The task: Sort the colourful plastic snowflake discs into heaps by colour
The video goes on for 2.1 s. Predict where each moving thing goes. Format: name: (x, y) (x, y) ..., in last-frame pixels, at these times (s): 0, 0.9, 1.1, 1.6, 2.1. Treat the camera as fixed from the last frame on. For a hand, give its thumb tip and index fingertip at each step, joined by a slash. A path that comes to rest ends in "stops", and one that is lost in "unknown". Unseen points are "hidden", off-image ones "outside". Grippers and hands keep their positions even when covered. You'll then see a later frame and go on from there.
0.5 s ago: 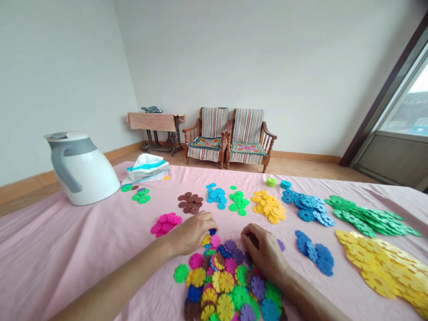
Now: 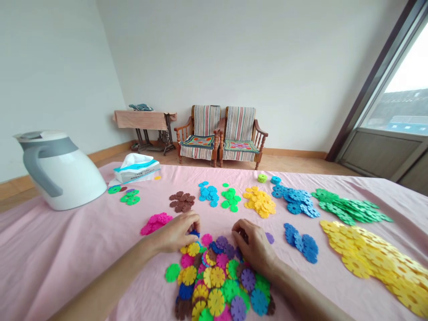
dark blue snowflake disc: (195, 234) (269, 217) (287, 227) (285, 234) (281, 243)
left hand: (195, 238)/(198, 235) (203, 224)/(202, 227) (197, 231)/(198, 234) (194, 268)/(199, 239) (229, 316)/(242, 276)
right hand: (238, 233)/(235, 237) (266, 212)/(267, 219) (286, 220)/(292, 229) (253, 279)/(238, 232) (256, 295)/(240, 258)

